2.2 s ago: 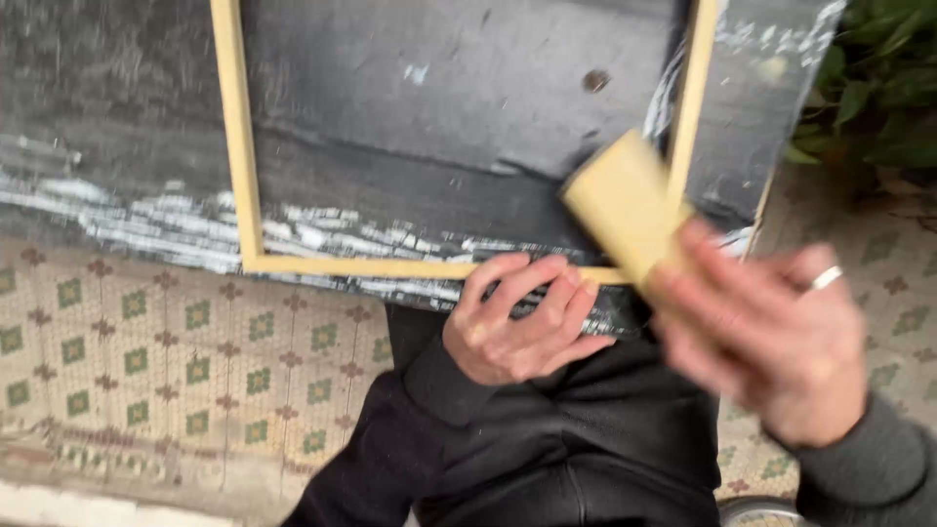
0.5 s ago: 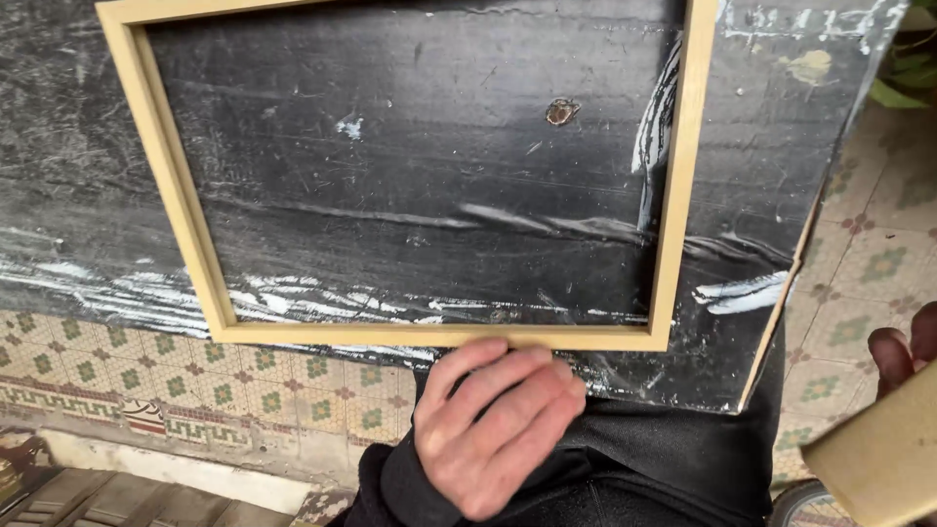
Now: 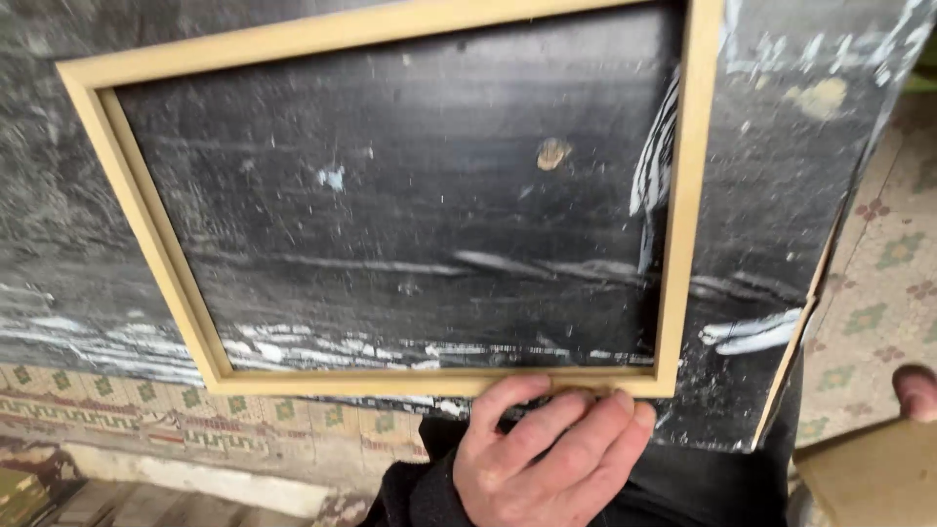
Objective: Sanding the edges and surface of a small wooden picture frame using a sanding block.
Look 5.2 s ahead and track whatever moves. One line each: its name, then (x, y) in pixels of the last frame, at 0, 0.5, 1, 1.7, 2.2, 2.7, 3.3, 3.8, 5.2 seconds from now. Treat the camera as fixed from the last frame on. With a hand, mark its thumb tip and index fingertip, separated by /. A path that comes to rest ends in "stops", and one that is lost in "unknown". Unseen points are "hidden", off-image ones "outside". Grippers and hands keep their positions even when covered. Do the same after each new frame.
light wooden picture frame: (417, 205) (341, 265) (366, 237) (385, 250) (391, 252) (385, 226) (387, 255) (392, 236) (362, 247)
sanding block: hidden outside outside (783, 329) (740, 521) (767, 311) (743, 507) (761, 458) (751, 442)
left hand: (620, 422)/(645, 418) (628, 493)/(675, 475) (576, 139)/outside (567, 160)/outside (555, 167)/outside (549, 163)/outside (544, 158)/outside (548, 155)/outside (532, 154)/outside

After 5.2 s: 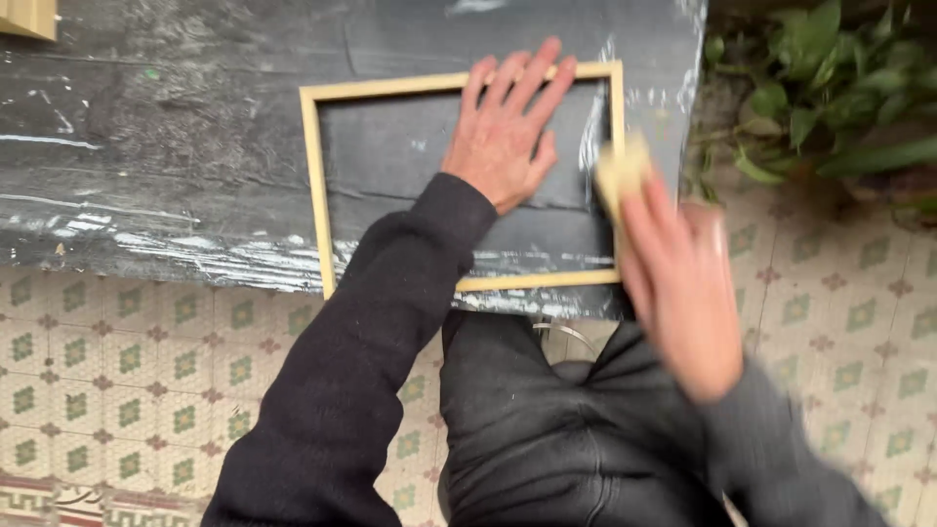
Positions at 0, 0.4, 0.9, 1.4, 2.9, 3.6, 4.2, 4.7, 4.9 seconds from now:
light wooden picture frame: (467, 180) (467, 181) (469, 178) (469, 175) (479, 180) (484, 179) (473, 171) (495, 182) (509, 188)
sanding block: (641, 205) (642, 229) (643, 246) (638, 117) (648, 198) (656, 242) (655, 145) (826, 158) (827, 211)
left hand: (549, 137)/(570, 56) (547, 134)/(568, 54) (542, 136)/(561, 56) (550, 137)/(571, 56) (552, 147)/(576, 65) (557, 139)/(580, 57) (549, 131)/(571, 48) (520, 105)/(570, 49) (458, 98)/(480, 33)
right hand: (630, 241)/(637, 180) (624, 246)/(633, 190) (628, 269)/(633, 213) (627, 191)/(631, 131) (629, 252)/(635, 191) (633, 264)/(639, 204) (637, 221)/(643, 155) (783, 168)/(834, 89) (808, 206)/(856, 139)

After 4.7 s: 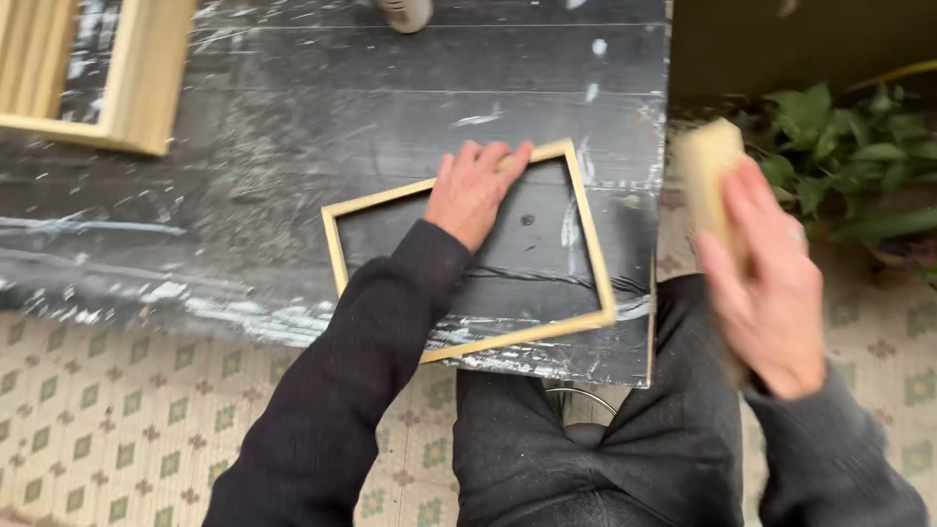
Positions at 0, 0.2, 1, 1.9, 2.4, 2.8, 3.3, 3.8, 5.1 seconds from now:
light wooden picture frame: (468, 252) (482, 256) (513, 236) (519, 245) (513, 243) (512, 239) (521, 241) stops
sanding block: (725, 227) (749, 272) (637, 223) (605, 282) (598, 286) (600, 282) (594, 211) (595, 148) (603, 216)
left hand: (487, 188)/(523, 143) (436, 184)/(450, 135) (522, 124)/(541, 82) (531, 129)/(555, 97) stops
right hand: (693, 236)/(719, 171) (732, 268)/(762, 210) (620, 250)/(630, 193) (586, 301)/(584, 250) (579, 293)/(578, 244) (583, 291)/(583, 244) (580, 237)/(581, 192) (584, 196)/(586, 147) (582, 230)/(583, 171)

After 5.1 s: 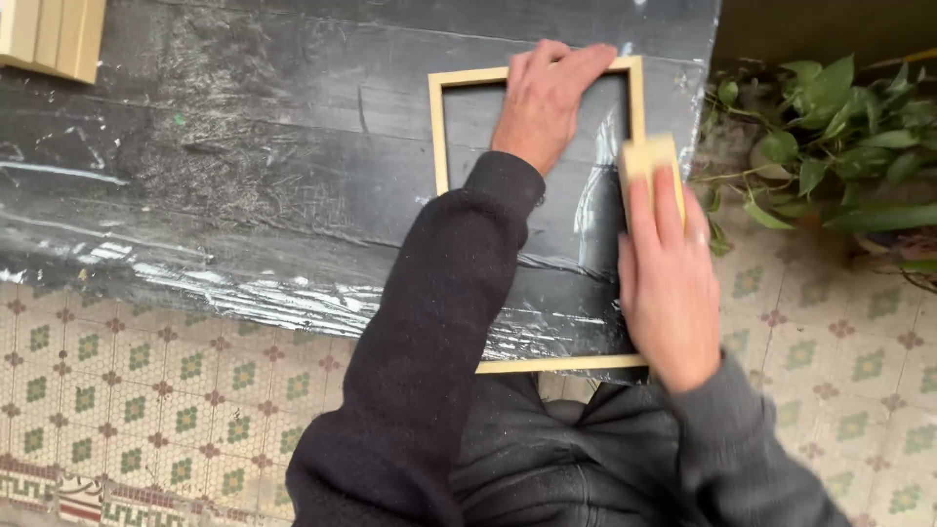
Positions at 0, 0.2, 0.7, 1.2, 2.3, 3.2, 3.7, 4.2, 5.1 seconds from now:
sanding block: (657, 208) (650, 146) (666, 130) (668, 172) (657, 221) (659, 120) (656, 219) (663, 249) (681, 357)
right hand: (627, 220)/(642, 153) (626, 204)/(640, 136) (635, 206)/(644, 135) (643, 215)/(655, 149) (630, 231)/(642, 162) (631, 172)/(644, 107) (628, 244)/(633, 184) (629, 254)/(626, 195) (664, 374)/(655, 319)

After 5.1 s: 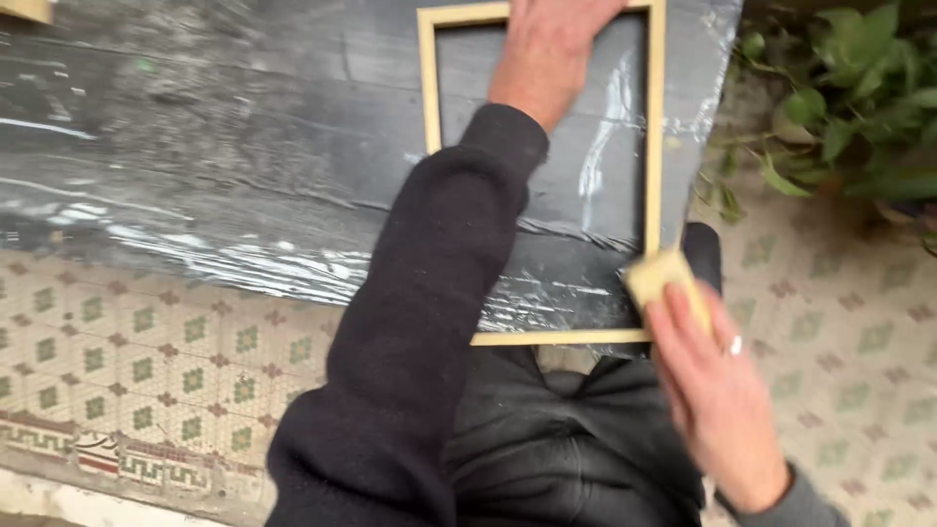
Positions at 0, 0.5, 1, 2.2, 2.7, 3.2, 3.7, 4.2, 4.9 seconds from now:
light wooden picture frame: (545, 173) (546, 176) (548, 178) (549, 171) (546, 183) (559, 188) (574, 193) (503, 167) (483, 182)
sanding block: (682, 315) (692, 298) (687, 285) (681, 50) (682, 69) (798, 313) (869, 291) (728, 88) (673, 240)
left hand: (584, 25)/outside (577, 32)/(612, 2) (574, 29)/outside (577, 33)/outside (579, 49)/(619, 2) unknown
right hand: (664, 334)/(656, 275) (663, 316)/(659, 258) (658, 300)/(655, 241) (647, 131)/(650, 62) (678, 132)/(678, 74) (785, 323)/(811, 281) (836, 310)/(883, 266) (696, 144)/(710, 69) (646, 246)/(648, 183)

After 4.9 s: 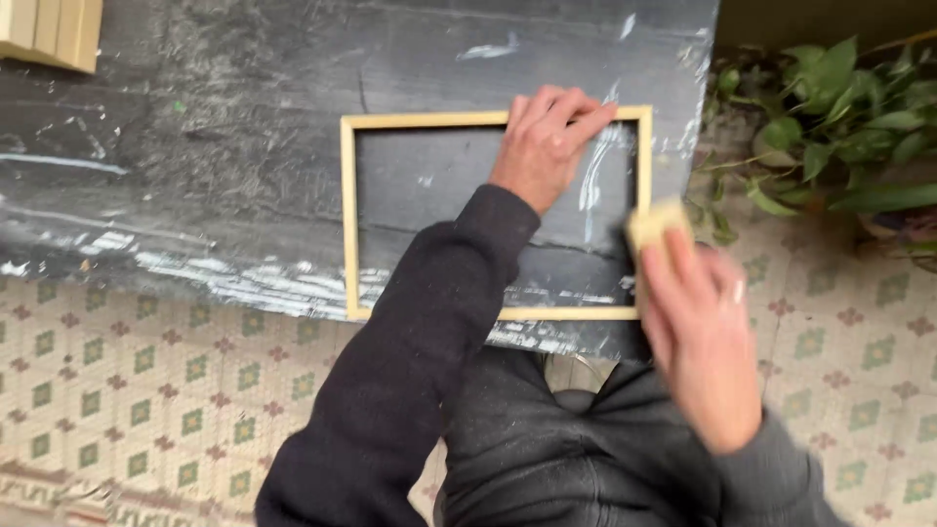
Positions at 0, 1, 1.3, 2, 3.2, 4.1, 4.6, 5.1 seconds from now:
light wooden picture frame: (496, 214) (492, 219) (488, 208) (486, 207) (485, 211) (480, 203) (492, 213) (476, 206)
sanding block: (674, 271) (655, 282) (652, 193) (657, 155) (655, 199) (658, 308) (657, 274) (642, 147)
right hand: (648, 275)/(650, 220) (636, 296)/(638, 246) (633, 231)/(635, 178) (634, 223)/(641, 176) (632, 240)/(636, 190) (630, 318)/(634, 271) (628, 285)/(629, 242) (619, 205)/(623, 152)

